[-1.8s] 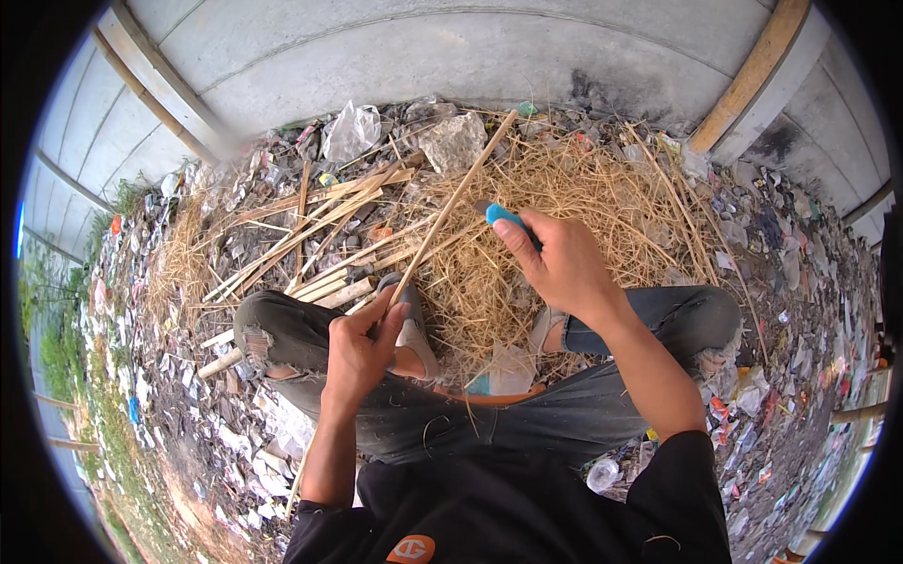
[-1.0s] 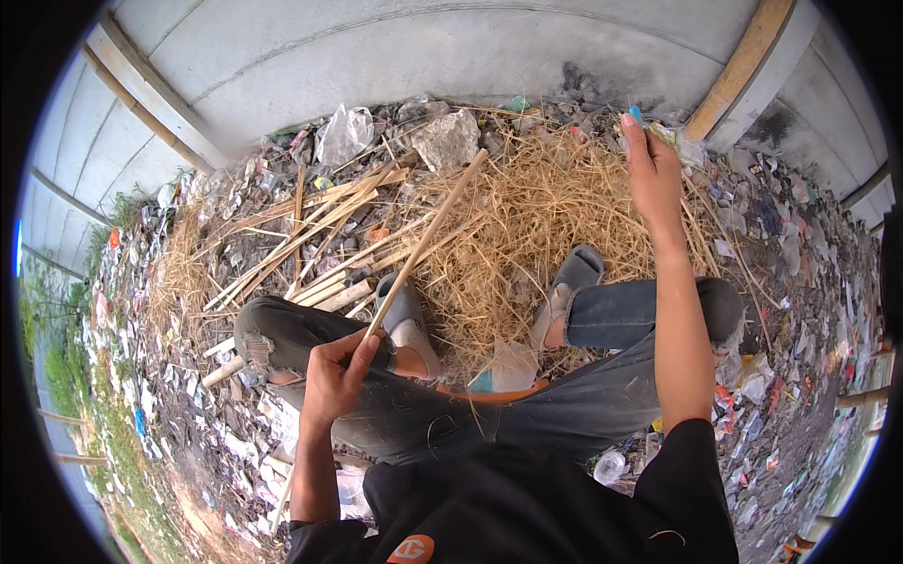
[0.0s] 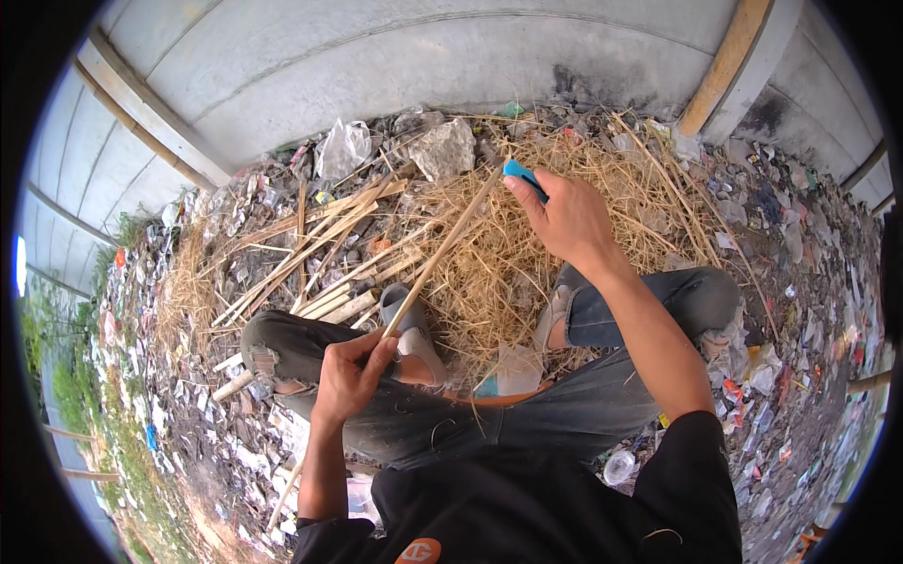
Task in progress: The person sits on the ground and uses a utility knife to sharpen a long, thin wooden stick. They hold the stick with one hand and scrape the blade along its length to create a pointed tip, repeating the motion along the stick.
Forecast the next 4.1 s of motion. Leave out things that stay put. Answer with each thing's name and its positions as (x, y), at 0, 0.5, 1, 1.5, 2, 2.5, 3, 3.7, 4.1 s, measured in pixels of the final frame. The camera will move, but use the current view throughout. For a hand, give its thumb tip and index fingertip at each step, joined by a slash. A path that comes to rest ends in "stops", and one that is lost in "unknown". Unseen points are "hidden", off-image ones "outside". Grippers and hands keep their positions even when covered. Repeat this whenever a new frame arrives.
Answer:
long thin wooden stick: (405, 307) (399, 305) (417, 304) (409, 298) (420, 307) (416, 306) (418, 306) (412, 280) (424, 287)
blue utility knife: (523, 176) (542, 156) (581, 141) (524, 172) (563, 159) (558, 153) (535, 175) (437, 258) (528, 162)
left hand: (393, 342)/(395, 336) (379, 340)/(395, 349) (392, 344)/(396, 334) (387, 334)/(388, 326) (396, 338)/(394, 332) (393, 338)/(392, 332) (393, 342)/(399, 344) (397, 309)/(410, 315) (406, 315)/(415, 320)
right hand: (516, 179)/(542, 201) (511, 168)/(513, 193) (561, 143)/(552, 166) (526, 177)/(521, 188) (559, 154)/(578, 195) (557, 153)/(572, 195) (534, 173)/(544, 211) (447, 255)/(461, 274) (529, 166)/(535, 190)

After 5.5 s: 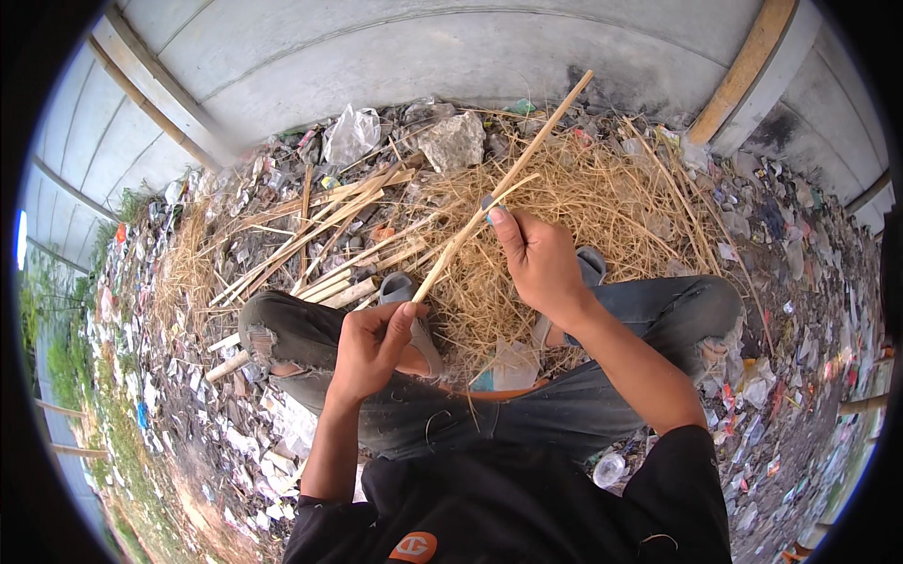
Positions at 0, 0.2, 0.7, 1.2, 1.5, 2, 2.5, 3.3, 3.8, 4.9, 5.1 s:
long thin wooden stick: (430, 281) (435, 283) (433, 279) (432, 278) (431, 282) (434, 282) (436, 280) (434, 282) (437, 281) (471, 296) (463, 270)
blue utility knife: (491, 213) (492, 221) (489, 221) (490, 215) (497, 242) (489, 241) (484, 241) (494, 267) (510, 230) (519, 292) (513, 339)
left hand: (412, 308)/(422, 317) (417, 308)/(427, 318) (416, 304)/(425, 315) (416, 300)/(425, 310) (417, 306)/(425, 316) (420, 306)/(427, 316) (421, 303)/(428, 313) (418, 303)/(427, 314) (427, 308)/(419, 296) (454, 313)/(465, 333) (446, 286)/(455, 304)
right hand: (493, 216)/(500, 247) (493, 220)/(508, 260) (493, 217)/(513, 257) (493, 216)/(514, 256) (494, 220)/(514, 272) (490, 227)/(506, 269) (485, 230)/(504, 272) (486, 234)/(504, 288) (470, 249)/(494, 248) (506, 350)/(520, 342) (523, 387)/(528, 369)

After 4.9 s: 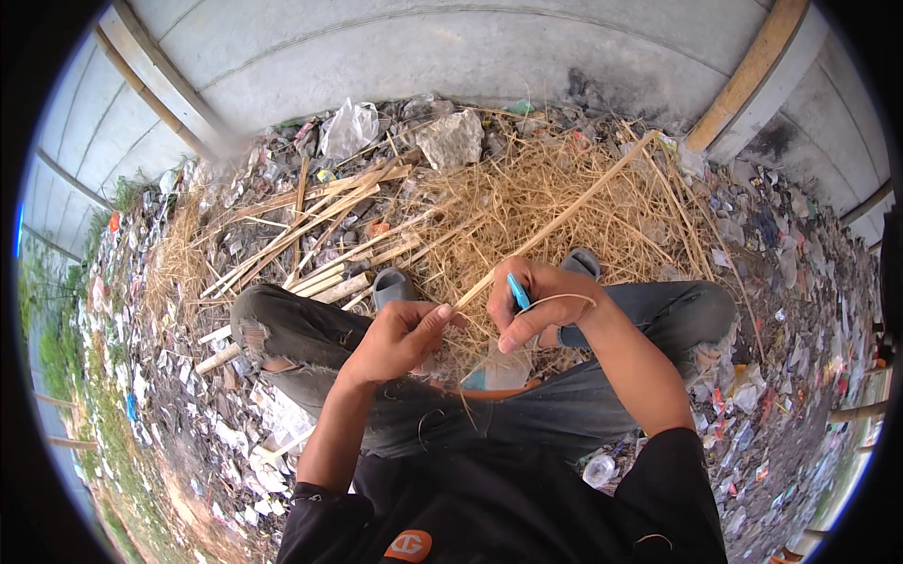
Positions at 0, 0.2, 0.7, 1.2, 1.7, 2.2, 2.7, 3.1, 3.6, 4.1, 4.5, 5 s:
long thin wooden stick: (468, 295) (461, 268) (271, 156) (288, 189) (419, 266) (415, 266) (429, 275) (424, 276) (424, 291) stops
blue utility knife: (518, 292) (511, 339) (543, 350) (660, 184) (496, 226) (515, 220) (541, 194) (518, 189) (539, 170) (515, 178) (514, 196) (480, 229)
left hand: (451, 311)/(461, 332) (444, 284)/(451, 302) (271, 178)/(278, 186) (269, 210)/(287, 228) (407, 290)/(415, 292) (400, 291)/(401, 288) (418, 302)/(410, 283) (415, 301)/(405, 284) (415, 316)/(410, 305) stops
right hand: (504, 349)/(517, 342) (520, 387)/(525, 369) (551, 397)/(562, 367) (617, 205)/(641, 167) (448, 239)/(465, 239) (464, 244)/(483, 241) (494, 208)/(505, 218) (513, 198)/(517, 213) (538, 178)/(536, 212) (517, 182)/(516, 220) (518, 198)/(520, 238) (486, 228)/(498, 262)

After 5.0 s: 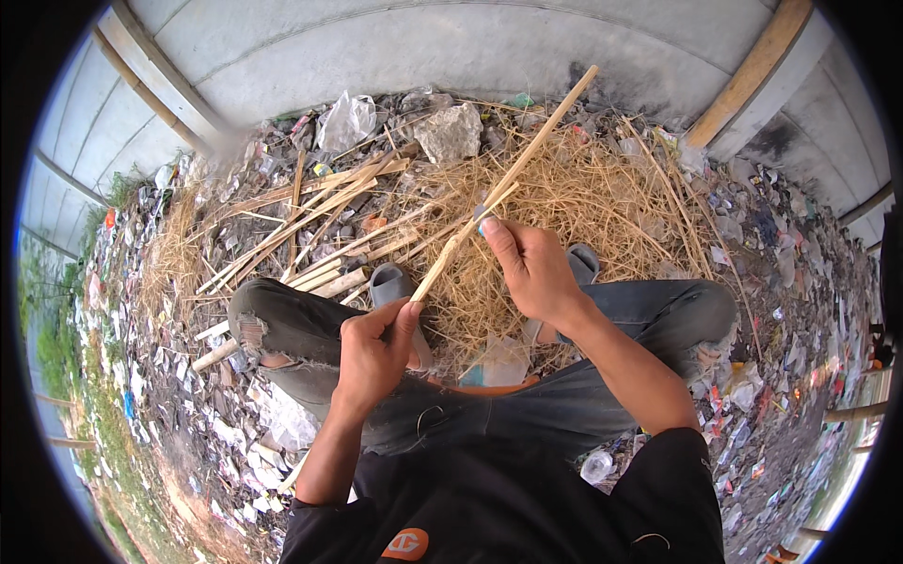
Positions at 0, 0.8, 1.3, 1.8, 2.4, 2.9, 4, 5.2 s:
long thin wooden stick: (427, 282) (428, 284) (430, 282) (430, 281) (442, 301) (421, 242) (410, 276) (361, 307)
blue utility knife: (483, 224) (490, 253) (491, 268) (498, 266) (504, 260) (509, 365) (543, 188) (601, 141)
left hand: (417, 306)/(415, 304) (419, 308)/(417, 308) (417, 305)/(419, 310) (414, 303)/(417, 304) (423, 319)/(425, 321) (406, 263)/(411, 269) (388, 306)/(388, 312) (350, 337)/(348, 333)
right hand: (488, 223)/(500, 258) (487, 229)/(501, 278) (482, 236)/(505, 292) (494, 229)/(503, 289) (486, 292)/(505, 292) (529, 414)/(528, 398) (529, 198)/(546, 216) (587, 145)/(597, 173)

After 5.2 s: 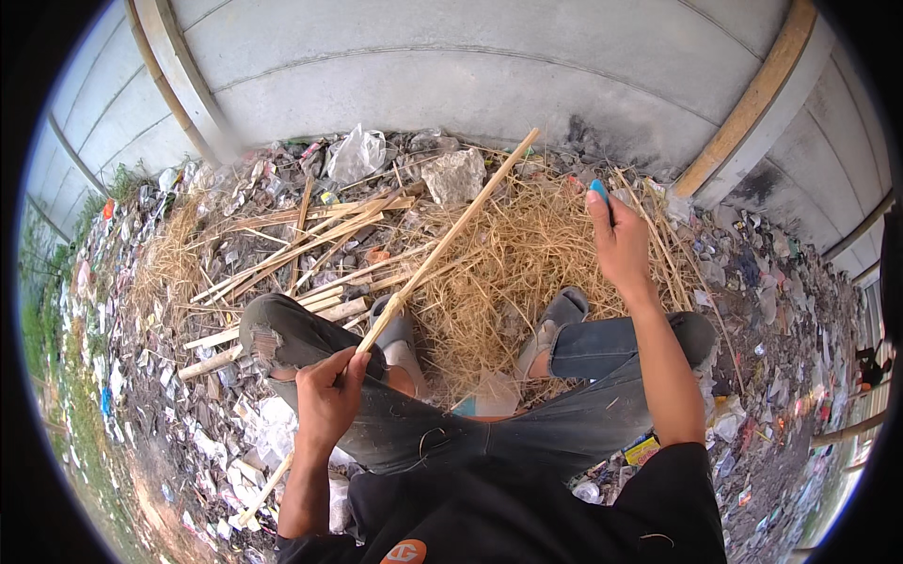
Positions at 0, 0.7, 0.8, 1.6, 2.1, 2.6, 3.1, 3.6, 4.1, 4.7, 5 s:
long thin wooden stick: (378, 327) (388, 344) (386, 332) (376, 339) (350, 273) (351, 200) (130, 66) (394, 241) (482, 215) (451, 186) (454, 185)
blue utility knife: (600, 193) (632, 165) (612, 174) (641, 164) (590, 208) (526, 261) (481, 239) (500, 210) (565, 172) (444, 289) (436, 284)
left hand: (366, 355)/(363, 351) (372, 370)/(367, 364) (370, 360)/(366, 355) (360, 365)/(359, 369) (333, 304)/(340, 315) (336, 222)/(344, 237) unknown
right hand: (589, 196)/(594, 221) (617, 164)/(616, 187) (604, 178)/(602, 198) (634, 166)/(627, 195) (536, 307)/(553, 303) (519, 272)/(539, 266) (447, 257)/(453, 253) (480, 170)/(470, 190) (536, 149)/(524, 160) (435, 298)/(465, 292) (424, 295)/(458, 283)

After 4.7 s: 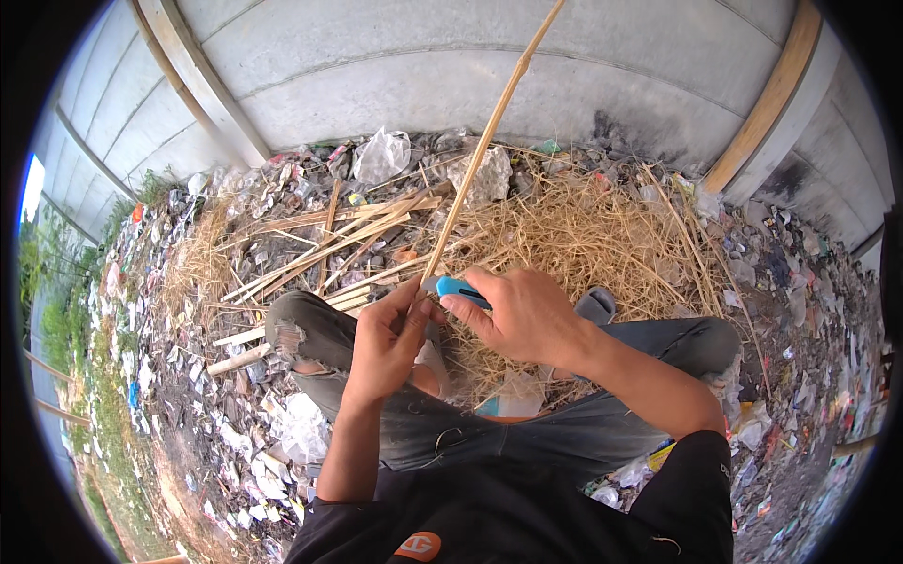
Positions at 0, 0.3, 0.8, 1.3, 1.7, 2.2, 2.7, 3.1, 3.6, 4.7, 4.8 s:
long thin wooden stick: (466, 188) (469, 186) (473, 232) (482, 201) (456, 208) (474, 214) (478, 212) (510, 211) (495, 232) (475, 239) (475, 239)
blue utility knife: (459, 290) (452, 285) (624, 139) (469, 297) (499, 283) (490, 266) (508, 247) (465, 314) (537, 199) (547, 206) (551, 204)
left hand: (429, 305)/(435, 285) (427, 306)/(434, 292) (401, 364)/(406, 343) (441, 316)/(441, 295) (422, 331)/(426, 312) (431, 329)/(435, 307) (433, 332)/(436, 311) (443, 335)/(444, 310) (433, 359)/(435, 335) (399, 368)/(414, 359) (398, 368)/(414, 359)
right hand: (448, 300)/(481, 293) (439, 296)/(475, 284) (617, 140)/(630, 169) (458, 308)/(486, 297) (483, 291)/(511, 281) (478, 281)/(504, 271) (490, 261)/(521, 256) (457, 324)/(486, 306) (515, 213)/(540, 231) (536, 219)/(553, 210) (539, 220)/(554, 208)

